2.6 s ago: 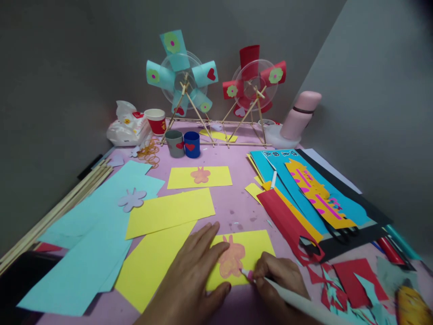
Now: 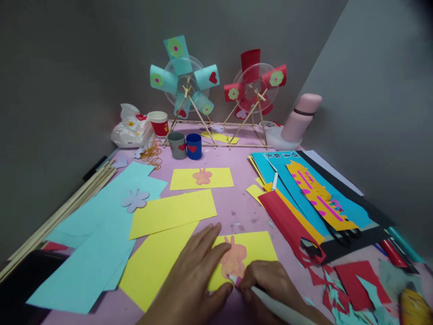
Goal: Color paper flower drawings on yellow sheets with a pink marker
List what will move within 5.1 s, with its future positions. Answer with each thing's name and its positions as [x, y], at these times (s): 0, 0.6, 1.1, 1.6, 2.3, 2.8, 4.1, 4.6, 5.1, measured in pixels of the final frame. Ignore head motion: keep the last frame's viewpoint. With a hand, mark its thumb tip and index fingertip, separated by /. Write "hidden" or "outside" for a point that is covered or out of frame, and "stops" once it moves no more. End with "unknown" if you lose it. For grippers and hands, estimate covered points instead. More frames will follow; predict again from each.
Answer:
white marker with pink tip: [272, 303] [267, 302] [268, 303] [272, 300] [272, 295] hidden [329, 282] [325, 306] [320, 302]
left hand: [222, 280]/[230, 247] [223, 280]/[231, 247] [224, 280]/[231, 248] [221, 281]/[230, 248] [223, 282]/[229, 248] [218, 282]/[226, 245] [206, 310]/[214, 297] unknown
right hand: [243, 286]/[245, 301] [239, 284]/[237, 294] [241, 288]/[240, 300] [245, 286]/[247, 300] [245, 282]/[245, 297] unknown

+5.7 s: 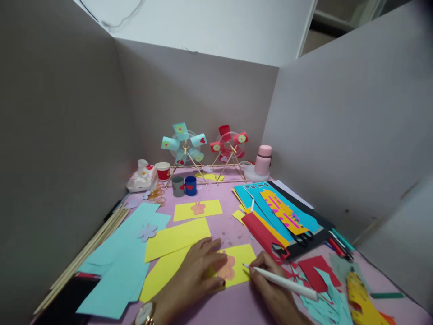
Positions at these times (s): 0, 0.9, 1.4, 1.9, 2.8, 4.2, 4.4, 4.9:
white marker with pink tip: [280, 281] [273, 276] [269, 278] [269, 279] [272, 281] [266, 289] [268, 288] [273, 285]
right hand: [250, 268]/[255, 276] [244, 270]/[248, 277] [244, 271]/[244, 278] [244, 270]/[244, 279] [247, 272]/[246, 285] [244, 280]/[242, 290] [245, 279]/[243, 289] [247, 278]/[247, 291]

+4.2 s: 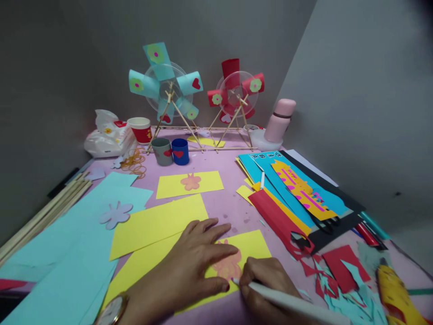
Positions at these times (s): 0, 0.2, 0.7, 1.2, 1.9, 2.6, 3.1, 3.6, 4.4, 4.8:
white marker with pink tip: [288, 302] [290, 301] [297, 297] [296, 293] [290, 292] hidden hidden [293, 286] [301, 288] [287, 281]
left hand: [224, 288]/[239, 255] [224, 288]/[239, 254] [226, 288]/[239, 254] [224, 290]/[239, 255] [225, 287]/[240, 254] outside/[182, 241] unknown
right hand: [252, 283]/[250, 298] [254, 282]/[252, 297] [258, 281]/[257, 299] [257, 277]/[259, 290] [253, 272]/[254, 284] unknown

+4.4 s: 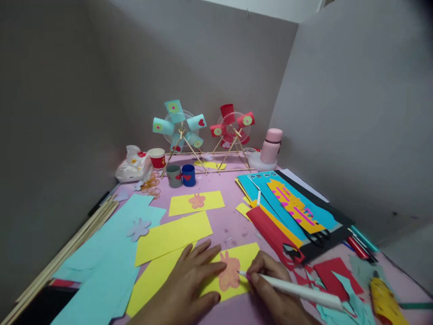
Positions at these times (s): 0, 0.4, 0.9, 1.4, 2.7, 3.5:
white marker with pink tip: [288, 287] [278, 283] [253, 300] [269, 300] [267, 310] [258, 310]
right hand: [248, 274]/[252, 284] [256, 263]/[256, 267] [239, 291]/[239, 301] [249, 291]/[252, 301] [245, 296]/[246, 310] [239, 295]/[236, 305]

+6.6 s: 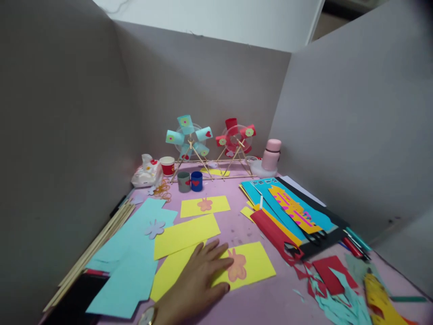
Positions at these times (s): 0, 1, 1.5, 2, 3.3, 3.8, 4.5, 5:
white marker with pink tip: hidden hidden hidden [288, 294] [286, 264] [283, 266] [286, 269] [271, 285]
left hand: [223, 291]/[235, 263] [229, 296]/[234, 266] [223, 288]/[234, 262] [225, 288]/[234, 259] [226, 291]/[249, 275] [247, 302]/[251, 270] [225, 274]/[233, 254] [222, 278]/[234, 256]

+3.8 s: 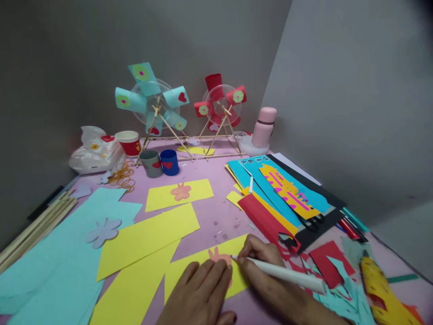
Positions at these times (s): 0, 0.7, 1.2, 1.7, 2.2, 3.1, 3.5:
white marker with pink tip: [277, 272] [283, 279] [263, 302] [263, 304] [264, 304] [263, 306] [281, 306]
left hand: [231, 316]/[236, 275] [201, 289]/[212, 261] [198, 294]/[214, 263] [199, 296]/[214, 265] [199, 295]/[215, 262] [197, 297]/[214, 263] [199, 300]/[214, 261]
right hand: [243, 260]/[247, 267] [241, 263]/[247, 272] [232, 288]/[234, 299] [231, 287]/[233, 300] [230, 288]/[232, 303] [228, 291]/[232, 302] [245, 291]/[252, 302]

